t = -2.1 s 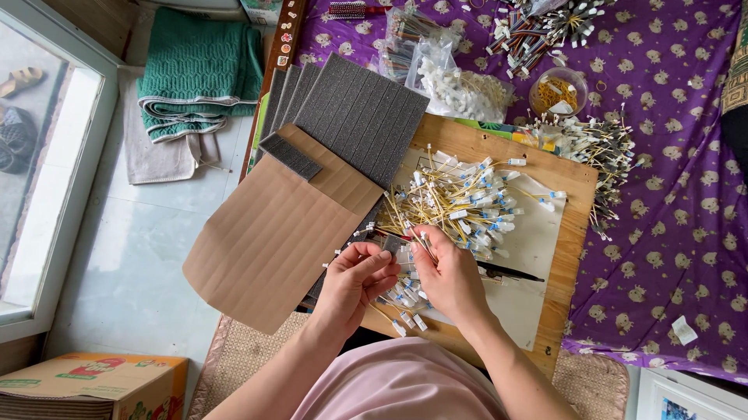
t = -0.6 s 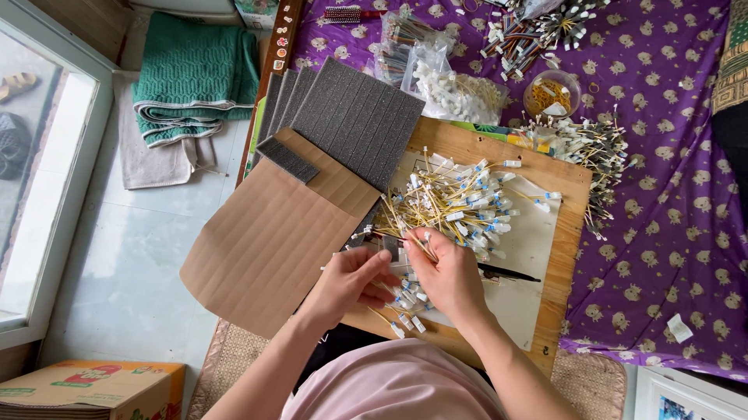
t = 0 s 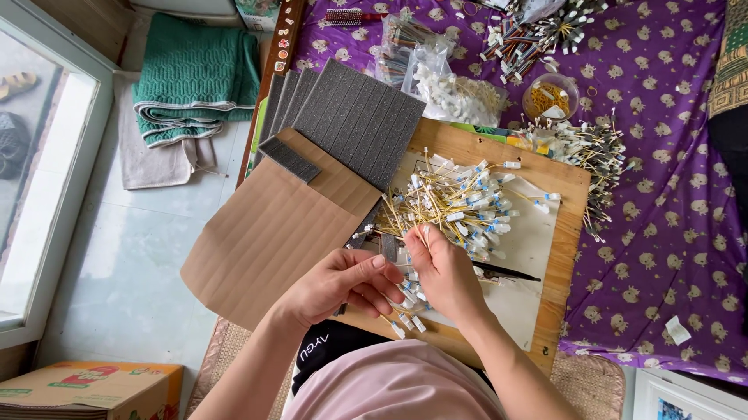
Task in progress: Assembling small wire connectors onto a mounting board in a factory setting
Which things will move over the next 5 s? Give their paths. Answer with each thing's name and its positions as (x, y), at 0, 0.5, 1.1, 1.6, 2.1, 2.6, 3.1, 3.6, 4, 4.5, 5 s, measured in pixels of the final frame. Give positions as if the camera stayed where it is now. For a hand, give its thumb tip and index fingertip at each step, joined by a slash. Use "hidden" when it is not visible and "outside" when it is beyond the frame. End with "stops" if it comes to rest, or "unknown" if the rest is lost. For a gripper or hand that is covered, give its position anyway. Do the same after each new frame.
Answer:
brown backing paper sheet: (276, 233) (276, 233) (276, 233) (276, 233) (276, 233) (276, 233) (276, 233) (276, 233) (291, 236) (283, 236) (274, 225)
small gray foam strip: (389, 246) (391, 245) (397, 240) (392, 238) (396, 250) (355, 265) hidden hidden hidden hidden hidden
small gray foam strip: hidden hidden hidden hidden hidden hidden hidden hidden (309, 177) (301, 178) (346, 228)
yellow wire with white connectors: (392, 234) (391, 235) (396, 243) (383, 242) (386, 250) (355, 266) (345, 263) hidden hidden hidden hidden
left hand: (386, 258)/(401, 279) (384, 263)/(400, 273) (374, 236)/(401, 235) (388, 248)/(387, 220) (375, 254)/(371, 201) (386, 273)/(378, 225) (364, 257)/(367, 250) (328, 203)/(333, 196) (305, 182)/(323, 166) (317, 189)/(303, 187) (337, 241)/(332, 230)
right hand: (409, 236)/(406, 247) (412, 241)/(411, 256) (408, 243)/(408, 254) (408, 248)/(406, 254) (408, 254)/(409, 266) (439, 233)/(423, 246) (406, 241)/(383, 230) (400, 247)/(393, 242) (404, 247)/(402, 235) (405, 244)/(404, 228) (401, 245)/(404, 226)

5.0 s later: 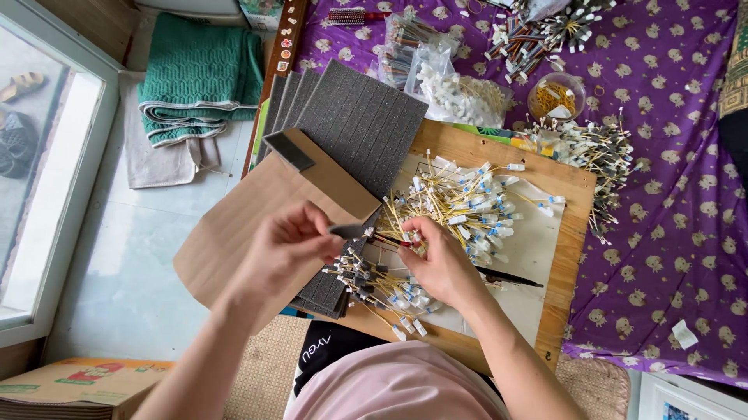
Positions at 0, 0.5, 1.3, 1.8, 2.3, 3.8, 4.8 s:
brown backing paper sheet: (267, 219) (267, 219) (267, 219) (267, 219) (267, 219) (267, 219) (280, 237)
small gray foam strip: (345, 231) (388, 251) (392, 243) (393, 252) (390, 248) hidden hidden
yellow wire with white connectors: (389, 238) (390, 237) (389, 235) (387, 250) (383, 253) (355, 257) hidden
yellow wire with white connectors: hidden hidden (423, 243) (441, 255) (437, 264) (385, 237) (384, 238)
left hand: (336, 244)/(330, 233) (383, 263)/(379, 259) (382, 245)/(385, 270) (394, 261)/(402, 239) (358, 223)/(378, 206) (362, 226)/(363, 229) (297, 183)/(310, 176)
right hand: (401, 249)/(404, 228) (402, 250)/(404, 229) (408, 239)/(406, 246) (409, 252)/(413, 261) (408, 259)/(407, 264) (397, 242)/(392, 234) (398, 241)/(394, 236)

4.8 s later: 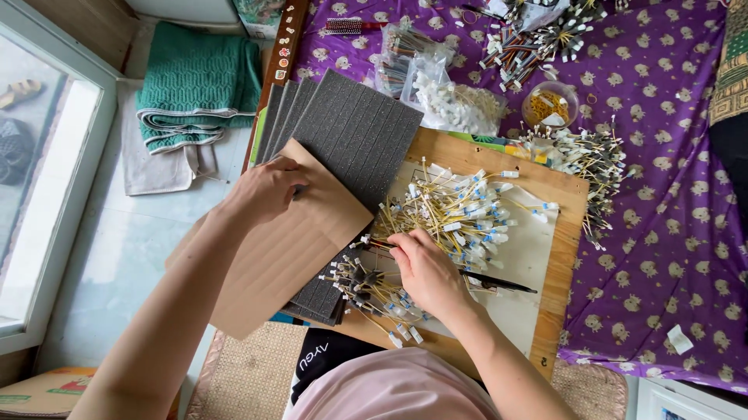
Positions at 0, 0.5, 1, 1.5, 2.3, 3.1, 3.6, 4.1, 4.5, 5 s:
small gray foam strip: (297, 191) (299, 186) (382, 255) (382, 253) (382, 251) (386, 252) (386, 252) (390, 261) (394, 271) (392, 263)
yellow wire with white connectors: (381, 244) (381, 241) (382, 241) (381, 241) (381, 242) (381, 242) (382, 242) (385, 243) (398, 260) (383, 266)
left hand: (295, 189)/(308, 182) (307, 203)/(302, 187) (373, 264)/(368, 259) (375, 261)/(368, 260) (380, 251)/(371, 257) (382, 254)/(372, 259) (384, 247)/(373, 256) (361, 238)/(399, 260) (387, 258)/(402, 248) (365, 237)/(388, 228)
right hand: (396, 248)/(391, 242) (395, 247)/(390, 240) (398, 247)/(394, 239) (397, 246)/(395, 239) (397, 248)/(396, 239) (399, 252)/(395, 239) (399, 254)/(396, 239) (401, 252)/(399, 256) (403, 264)/(402, 267) (404, 270)/(399, 273)

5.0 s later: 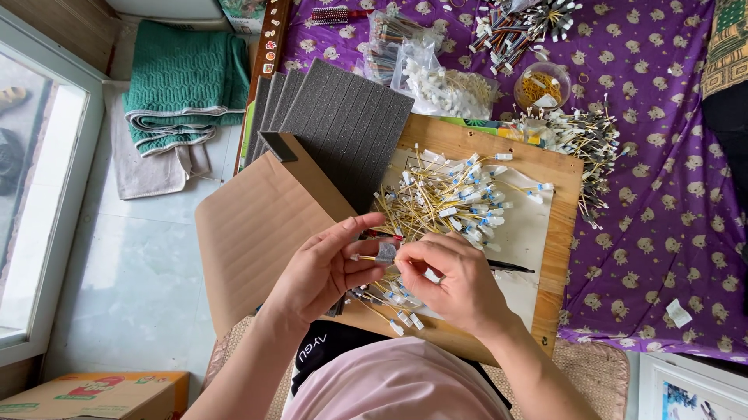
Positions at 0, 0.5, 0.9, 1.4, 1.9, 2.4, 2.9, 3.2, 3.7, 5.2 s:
brown backing paper sheet: (267, 229) (267, 229) (267, 229) (267, 229) (275, 233) (268, 241) (269, 246) (267, 240) (260, 231) (260, 231)
small gray foam strip: (387, 253) (392, 260) (373, 269) hidden hidden hidden hidden hidden hidden hidden
small gray foam strip: hidden hidden hidden hidden (277, 170) (270, 179) (272, 185) (268, 177) (324, 225) (377, 229)
yellow wire with white connectors: (379, 257) (382, 258) (366, 268) hidden hidden hidden hidden hidden hidden hidden
yellow wire with white connectors: hidden hidden (461, 206) (457, 206) (506, 216) (467, 204) (376, 227) (377, 232) (381, 235) (372, 242)
left hand: (358, 229)/(382, 219) (396, 274)/(391, 227) (366, 268)/(372, 255) (330, 218)/(335, 210) (274, 177)/(285, 157) (265, 188)/(268, 166) (269, 199)/(252, 195) (271, 202)/(249, 194) (320, 238)/(313, 211) (347, 220)/(383, 236)
right hand: (399, 260)/(394, 263) (400, 262)/(403, 274) (472, 212)/(451, 200) (462, 211)/(456, 213) (499, 200)/(489, 195) (450, 209)/(438, 206) (396, 227)/(392, 230) (393, 234)/(390, 234) (392, 243)/(394, 235) (393, 245)/(393, 249)

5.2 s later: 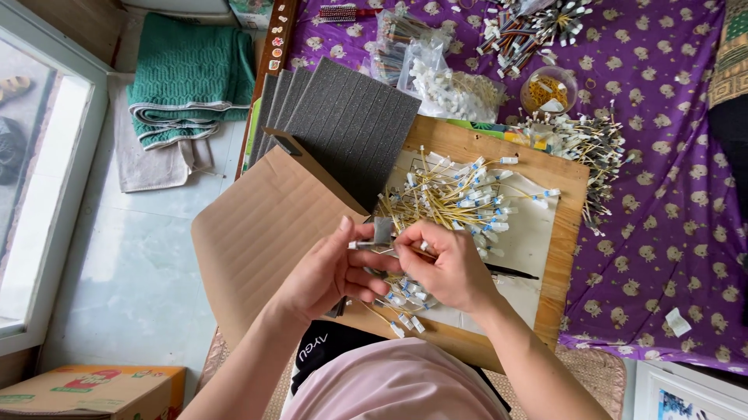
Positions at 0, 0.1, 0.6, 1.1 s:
small gray foam strip: (382, 231) (383, 242) (385, 251) (383, 252)
left hand: (353, 222)/(387, 238) (353, 222)/(390, 232) (371, 238)/(380, 221) (378, 264)/(380, 236)

